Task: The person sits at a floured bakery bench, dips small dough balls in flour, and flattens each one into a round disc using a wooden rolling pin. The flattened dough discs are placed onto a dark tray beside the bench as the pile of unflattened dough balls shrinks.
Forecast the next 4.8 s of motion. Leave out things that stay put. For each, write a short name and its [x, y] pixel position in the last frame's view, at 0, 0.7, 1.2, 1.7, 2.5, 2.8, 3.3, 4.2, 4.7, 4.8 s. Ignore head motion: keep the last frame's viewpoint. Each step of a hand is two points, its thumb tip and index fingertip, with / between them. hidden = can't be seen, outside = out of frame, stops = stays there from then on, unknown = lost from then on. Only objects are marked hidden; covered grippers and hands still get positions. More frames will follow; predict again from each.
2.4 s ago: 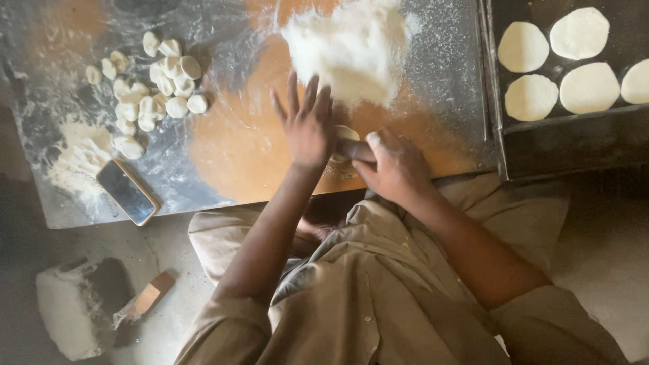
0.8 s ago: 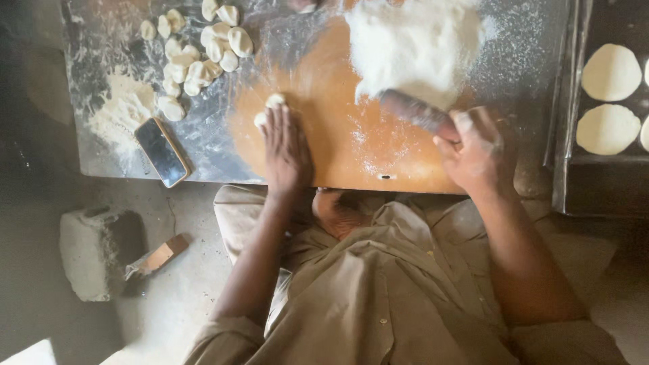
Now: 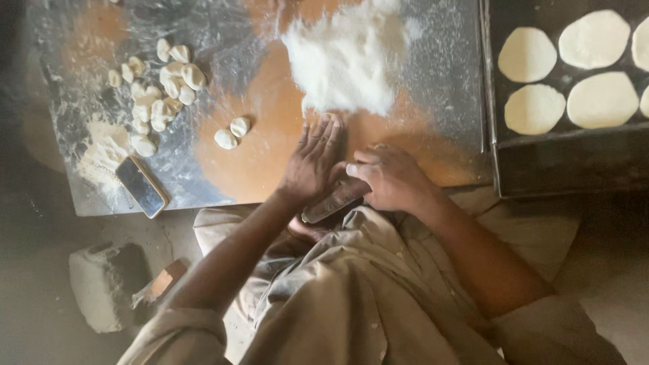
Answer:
wooden rolling pin: [338, 200] [348, 146] [345, 180] [343, 173] [340, 162] [338, 186] [354, 189] [341, 179] [344, 152] [345, 147]
dough piece: [333, 120] [338, 156] [344, 153] outside stops
dough piece: [240, 126] [240, 126] [240, 126] [240, 126] [243, 112] [327, 99] [331, 120] [338, 154] [414, 102] [433, 89]
left hand: [345, 158]/[337, 120] [327, 99]/[304, 69] [333, 147]/[337, 137] unknown
right hand: [365, 192]/[352, 174] [354, 160]/[367, 139] [363, 188]/[362, 162] [358, 190]/[359, 168] [357, 176]/[366, 151] [363, 194]/[355, 165] [367, 199]/[359, 172] [365, 186]/[360, 160] [355, 183]/[353, 154] [356, 185]/[353, 161]

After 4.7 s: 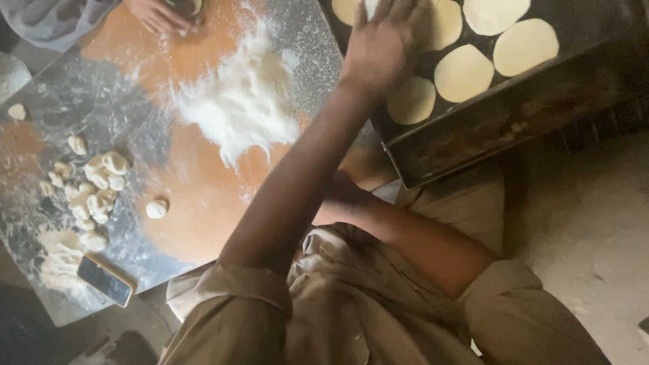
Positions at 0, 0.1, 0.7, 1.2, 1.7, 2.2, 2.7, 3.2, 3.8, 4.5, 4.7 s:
wooden rolling pin: [273, 184] [272, 179] [264, 148] [276, 225] [295, 210] [273, 179] [281, 211] [266, 222] [274, 184] [305, 161] [295, 163]
dough piece: [308, 122] [318, 106] outside outside hidden hidden hidden hidden hidden hidden hidden
dough piece: [156, 208] [156, 208] [176, 211] [225, 153] [259, 180] [265, 196] [251, 160] [416, 128] stops
pile of small dough balls: [91, 188] [91, 188] [91, 188] [91, 188] [91, 188] [91, 188] [91, 188] [91, 188] [91, 188] [136, 158] [142, 155]
right hand: [295, 209]/[283, 183] [297, 210]/[287, 188] [286, 169]/[291, 146] [300, 216]/[285, 198] [301, 217]/[283, 195] [280, 189]/[285, 170] [288, 203]/[283, 191] [296, 172]/[300, 155] [285, 191]/[285, 167] [312, 175]/[321, 147] [302, 176]/[309, 149]

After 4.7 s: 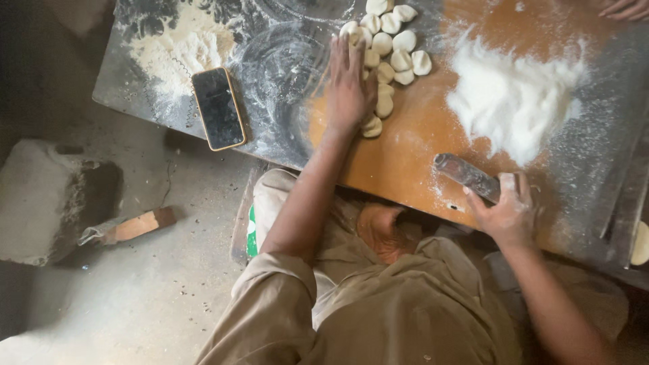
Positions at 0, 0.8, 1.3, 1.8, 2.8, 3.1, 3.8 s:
wooden rolling pin: [469, 178] [466, 162] [493, 157] [445, 209] [461, 171] [453, 200] [464, 174]
dough piece: hidden [384, 131] [440, 141] [495, 151] [457, 180] [470, 180] [456, 177]
left hand: [370, 68]/[357, 38] [368, 128]/[365, 116] [403, 174]/[401, 151] [463, 156]/[469, 135] [460, 107]/[458, 86] [441, 166]/[450, 153] [454, 112]/[451, 112]
right hand: [467, 192]/[496, 180] [472, 188]/[494, 167] [494, 185]/[514, 167] [460, 222]/[465, 196] [475, 185]/[493, 176] [468, 216]/[480, 193] [475, 186]/[495, 178]

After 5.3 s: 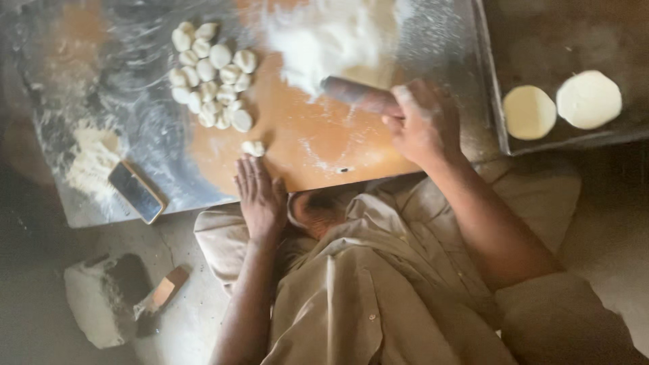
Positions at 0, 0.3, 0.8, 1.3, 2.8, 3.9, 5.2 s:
wooden rolling pin: [365, 97] [345, 130] [337, 172] [345, 175] [341, 142] [336, 168] [336, 185]
dough piece: [253, 148] [255, 131] [320, 94] [329, 103] [328, 128] [643, 85] [643, 85]
left hand: [274, 177]/[248, 157] [287, 155]/[263, 128] [315, 105]/[311, 86] [342, 145]/[330, 111] [310, 102]/[309, 102] [342, 75]/[340, 55] [343, 140]/[338, 104]
right hand: [386, 117]/[392, 96] [369, 141]/[372, 121] [367, 170]/[351, 145] [366, 176]/[355, 153] [352, 155]/[359, 129] [357, 158]/[358, 154] [364, 180]/[348, 163]

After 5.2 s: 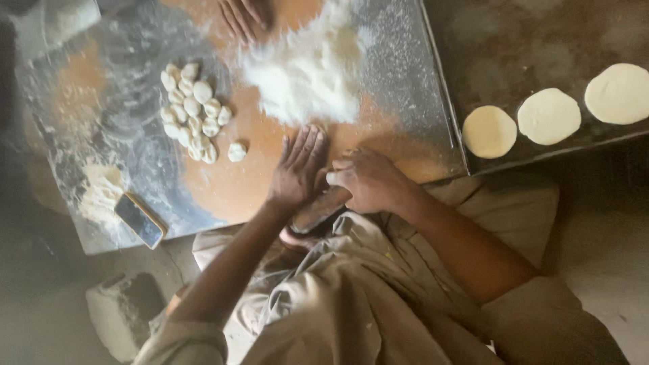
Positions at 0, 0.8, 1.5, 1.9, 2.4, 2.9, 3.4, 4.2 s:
wooden rolling pin: [322, 207] [327, 163] [324, 155] [321, 187] [332, 151] [344, 113] [323, 182] [323, 200]
dough piece: [317, 131] [317, 152] [311, 169] [311, 163] [487, 73] stops
dough piece: [237, 151] [237, 151] [237, 151] [237, 151] [237, 151] [248, 162] [273, 125] [314, 122]
left hand: [327, 162]/[319, 128] [298, 126]/[293, 111] [296, 103]/[291, 106] [301, 157]/[302, 148] [451, 130]/[461, 112] [276, 180]/[252, 161] [279, 129]/[279, 117] [326, 151]/[321, 122]
right hand: [350, 200]/[333, 185] [339, 174]/[345, 152] [329, 173]/[340, 153] [348, 185]/[335, 166] [338, 183]/[337, 175] [364, 136]/[373, 116] [345, 186]/[337, 163] [347, 197]/[344, 178]

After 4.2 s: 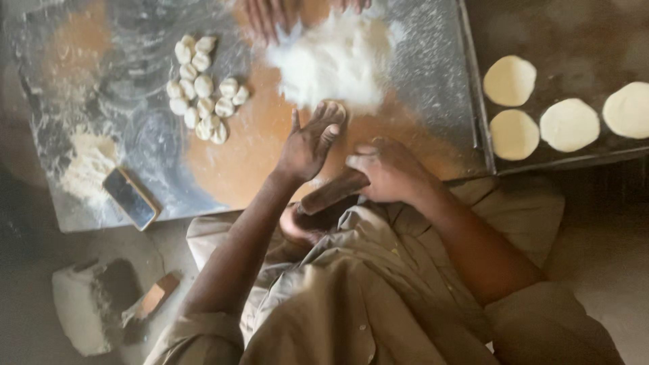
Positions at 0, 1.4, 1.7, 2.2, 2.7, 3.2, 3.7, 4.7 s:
wooden rolling pin: [335, 191] [334, 149] [335, 167] [333, 174] [332, 182] [332, 132] [330, 198] [341, 174]
dough piece: [334, 112] [317, 158] [321, 148] [516, 49] [573, 73] stops
dough piece: hidden hidden hidden hidden hidden [250, 132] [312, 119] [330, 150]
left hand: [343, 142]/[339, 113] [298, 104]/[296, 105] [304, 137]/[303, 135] [475, 77]/[488, 69] [287, 84]/[270, 63] [258, 139]/[255, 127] [333, 151]/[319, 117] [321, 139]/[321, 130]
right hand: [358, 190]/[357, 171] [347, 163]/[357, 147] [350, 181]/[356, 153] [363, 182]/[354, 167] [359, 186]/[356, 165] [353, 150]/[362, 125] [356, 191]/[349, 170] [358, 181]/[355, 156]

